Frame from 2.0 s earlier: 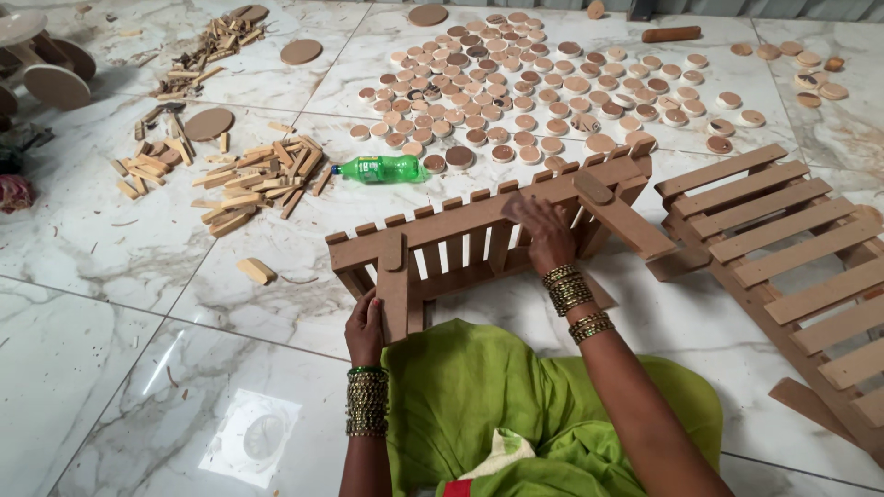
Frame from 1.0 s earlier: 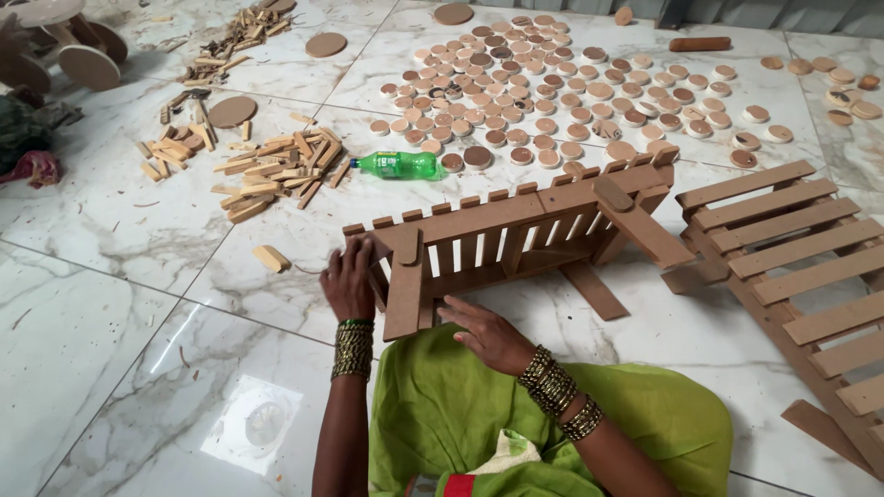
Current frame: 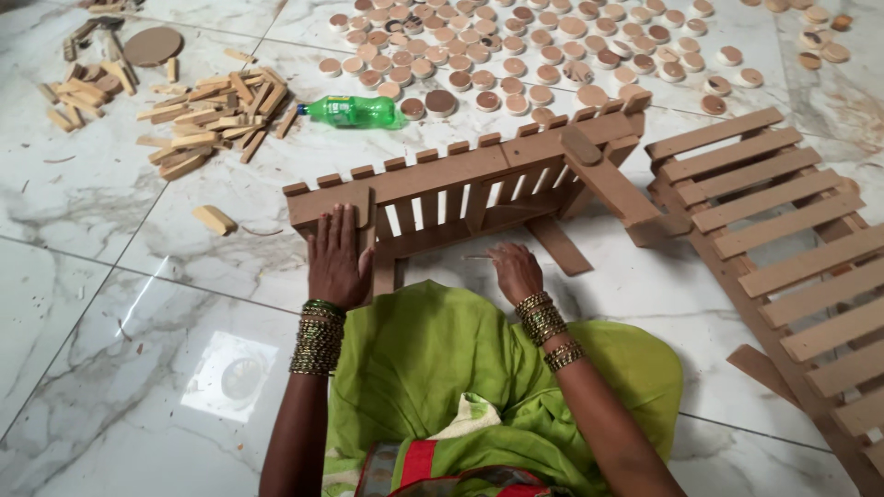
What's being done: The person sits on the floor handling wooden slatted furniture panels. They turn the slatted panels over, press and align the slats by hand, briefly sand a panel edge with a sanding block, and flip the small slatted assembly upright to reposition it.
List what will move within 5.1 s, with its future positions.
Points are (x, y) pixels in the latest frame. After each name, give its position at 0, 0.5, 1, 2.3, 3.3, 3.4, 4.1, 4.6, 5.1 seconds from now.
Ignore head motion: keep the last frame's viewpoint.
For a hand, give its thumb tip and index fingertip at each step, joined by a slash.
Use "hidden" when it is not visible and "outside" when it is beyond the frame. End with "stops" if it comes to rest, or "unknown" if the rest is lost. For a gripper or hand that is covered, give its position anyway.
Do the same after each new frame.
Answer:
dark brown sandpaper piece: (483, 255) (439, 228) (419, 251) (519, 229) (503, 221) (499, 224) (555, 241) (551, 240) (541, 231)
left hand: (373, 246)/(345, 205) (391, 256)/(359, 211) (390, 266)/(358, 215) (382, 262)/(357, 215) stops
right hand: (493, 259)/(487, 248) (440, 224)/(427, 215) (423, 256)/(414, 237) (523, 231)/(517, 221) (502, 218)/(509, 210) (495, 218)/(506, 206) (559, 249)/(557, 219) (543, 267)/(545, 232) (535, 266)/(531, 231)

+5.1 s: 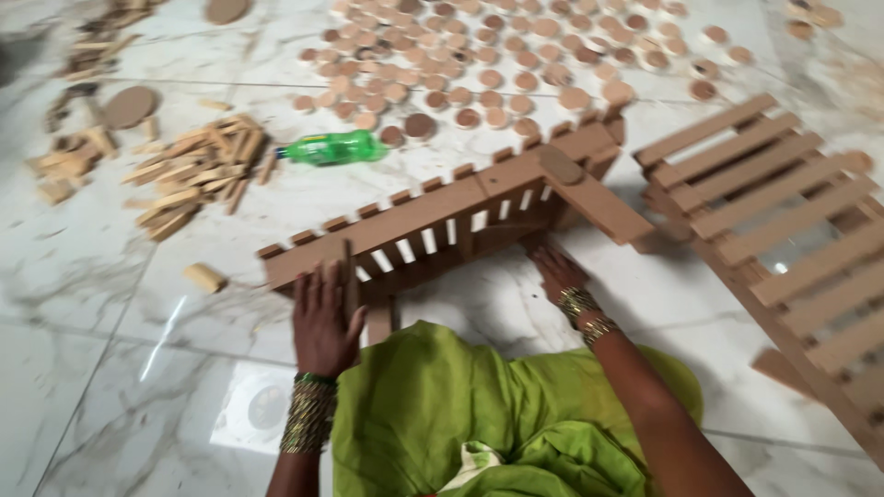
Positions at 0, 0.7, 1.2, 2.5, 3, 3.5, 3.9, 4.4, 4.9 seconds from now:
small slatted wooden bench: (449, 221) (454, 214) (453, 205) (459, 212) (467, 208) (507, 250) (537, 272) (538, 265) (532, 250)
dark brown sandpaper piece: (536, 246) (562, 269) (563, 263) (465, 230) (438, 236) (478, 295) (507, 358) (500, 357) (512, 346)
left hand: (365, 306)/(332, 261) (364, 312)/(328, 276) (363, 299)/(312, 263) (376, 307)/(327, 275) (380, 309)/(331, 277) (412, 390)/(354, 355) (362, 428)/(365, 396) (322, 395)/(333, 370) (285, 314)/(313, 290)
right hand: (535, 282)/(525, 247) (560, 295)/(548, 262) (564, 276)/(555, 248) (463, 223)/(475, 206) (431, 194)/(435, 188) (487, 274)/(488, 262) (520, 345)/(513, 321) (511, 343)/(504, 324) (507, 349)/(500, 327)

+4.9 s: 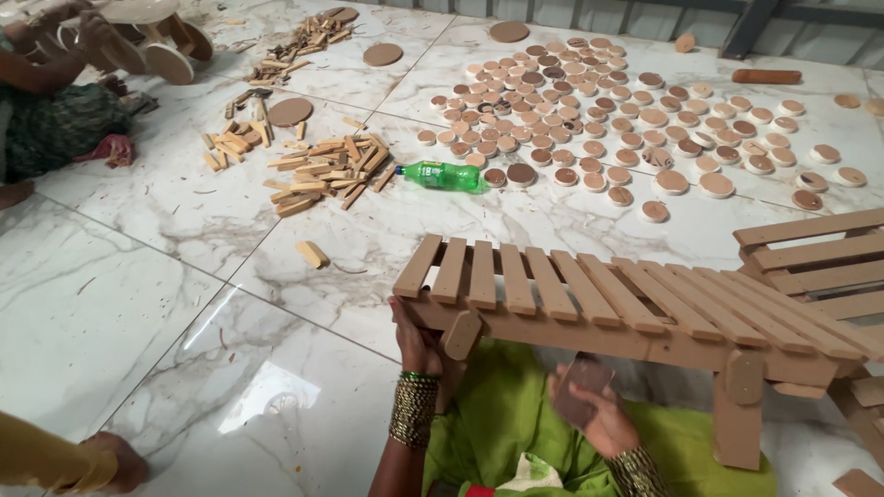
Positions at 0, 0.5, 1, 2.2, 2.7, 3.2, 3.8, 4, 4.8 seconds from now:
small slatted wooden bench: (615, 306) (599, 287) (592, 290) (531, 283) (502, 266) (504, 271) (503, 270) (505, 269) (481, 265)
dark brown sandpaper piece: (580, 391) outside (774, 369) (655, 377) (617, 336) hidden hidden hidden hidden
left hand: (390, 299)/(412, 288) (393, 264)/(415, 262) (387, 280)/(405, 274) (310, 315)/(333, 294) (300, 322)/(329, 299) (303, 334)/(329, 304) (294, 308)/(313, 299) (345, 286)/(332, 291) (344, 279)/(319, 286)
right hand: (576, 391)/(571, 370) (858, 383)/(857, 361) (761, 351)/(753, 373) (630, 367)/(649, 349) (591, 332)/(613, 311) (585, 336)/(587, 323) (672, 318)/(673, 306) (678, 303)/(678, 299) (636, 283)/(652, 263)

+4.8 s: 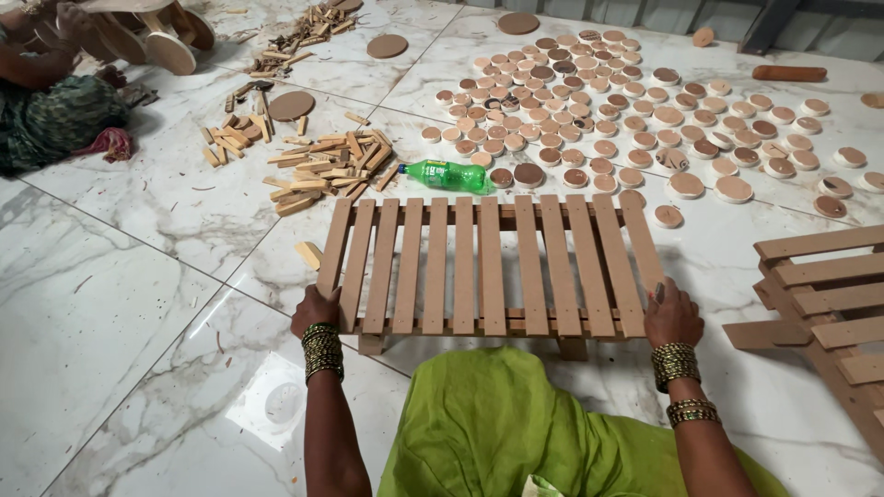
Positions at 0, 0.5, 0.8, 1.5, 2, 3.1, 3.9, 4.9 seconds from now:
small slatted wooden bench: (486, 269) (439, 272) (439, 271) (439, 270) (439, 268) (523, 285) (565, 288) (567, 289)
left hand: (344, 283)/(319, 290) (294, 306)/(270, 316) (294, 307)/(269, 317) (294, 306)/(268, 316) (294, 301)/(269, 314) (372, 284)/(345, 293) (469, 279)/(438, 251) (466, 287)/(438, 258)
right hand: (648, 292)/(666, 272) (595, 272)/(610, 255) (597, 272)/(609, 256) (594, 273)/(609, 256) (594, 272)/(607, 255) (701, 317)/(711, 304) (576, 336)/(582, 295) (558, 336)/(567, 294)

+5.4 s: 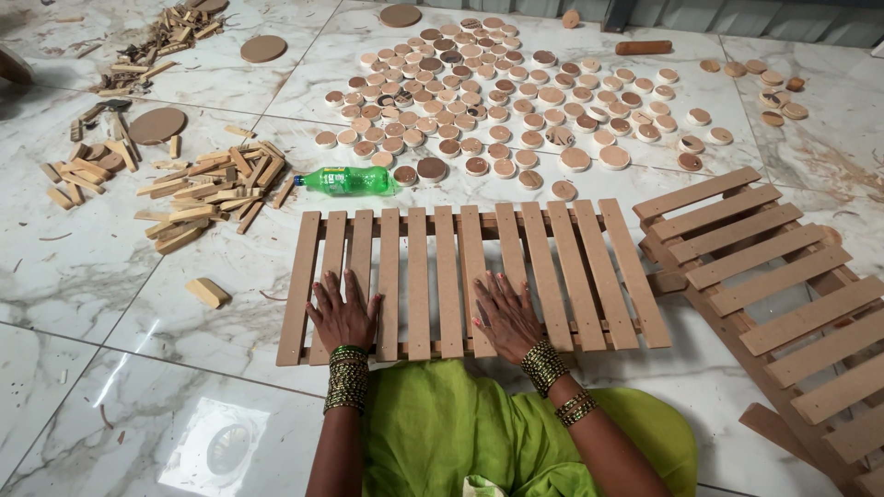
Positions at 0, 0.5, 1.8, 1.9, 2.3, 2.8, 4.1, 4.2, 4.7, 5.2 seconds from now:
left hand: (379, 293)/(344, 268) (379, 292)/(344, 266) (384, 295)/(355, 268) (386, 297)/(357, 269) (390, 302)/(359, 272) (388, 297)/(360, 269) (388, 304)/(366, 273) (387, 298)/(365, 269) (387, 288)/(364, 260) (448, 323)/(429, 288)
right hand: (476, 322)/(478, 280) (476, 321)/(477, 279) (436, 313)/(437, 271) (432, 288)/(434, 249) (432, 218)/(445, 189) (429, 248)/(437, 214) (395, 230)/(403, 196) (394, 232)/(403, 197) (407, 321)/(407, 277) (450, 340)/(445, 300)

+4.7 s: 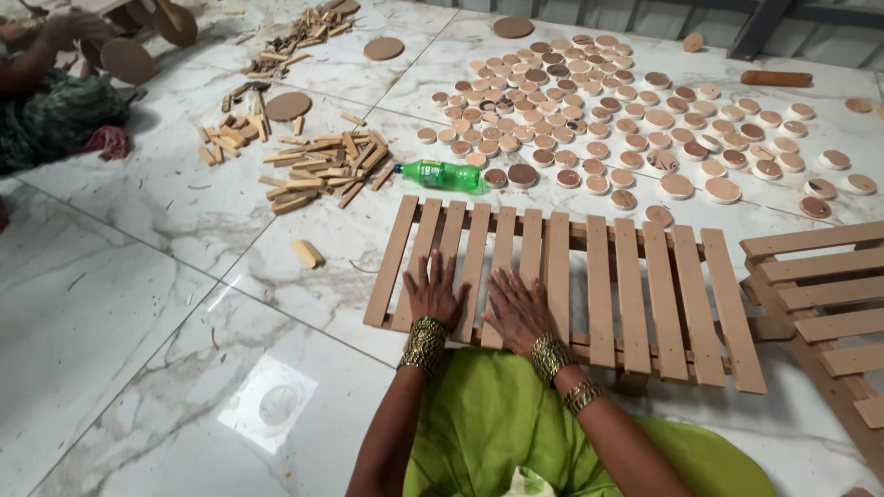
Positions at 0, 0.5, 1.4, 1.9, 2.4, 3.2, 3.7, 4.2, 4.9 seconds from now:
left hand: (470, 281)/(453, 251) (522, 326)/(509, 288) (575, 238)/(567, 206) (577, 236)/(568, 204) (578, 299)/(570, 262) (579, 310)/(572, 268) (573, 252)/(567, 219) (574, 235)/(564, 210) (580, 277)/(569, 240)
right hand: (483, 315)/(490, 274) (524, 341)/(526, 301) (572, 249)/(593, 216) (573, 242)/(596, 212) (574, 298)/(598, 262) (575, 313)/(599, 277) (576, 260)/(598, 229) (574, 236)/(593, 215) (573, 283)/(597, 247)

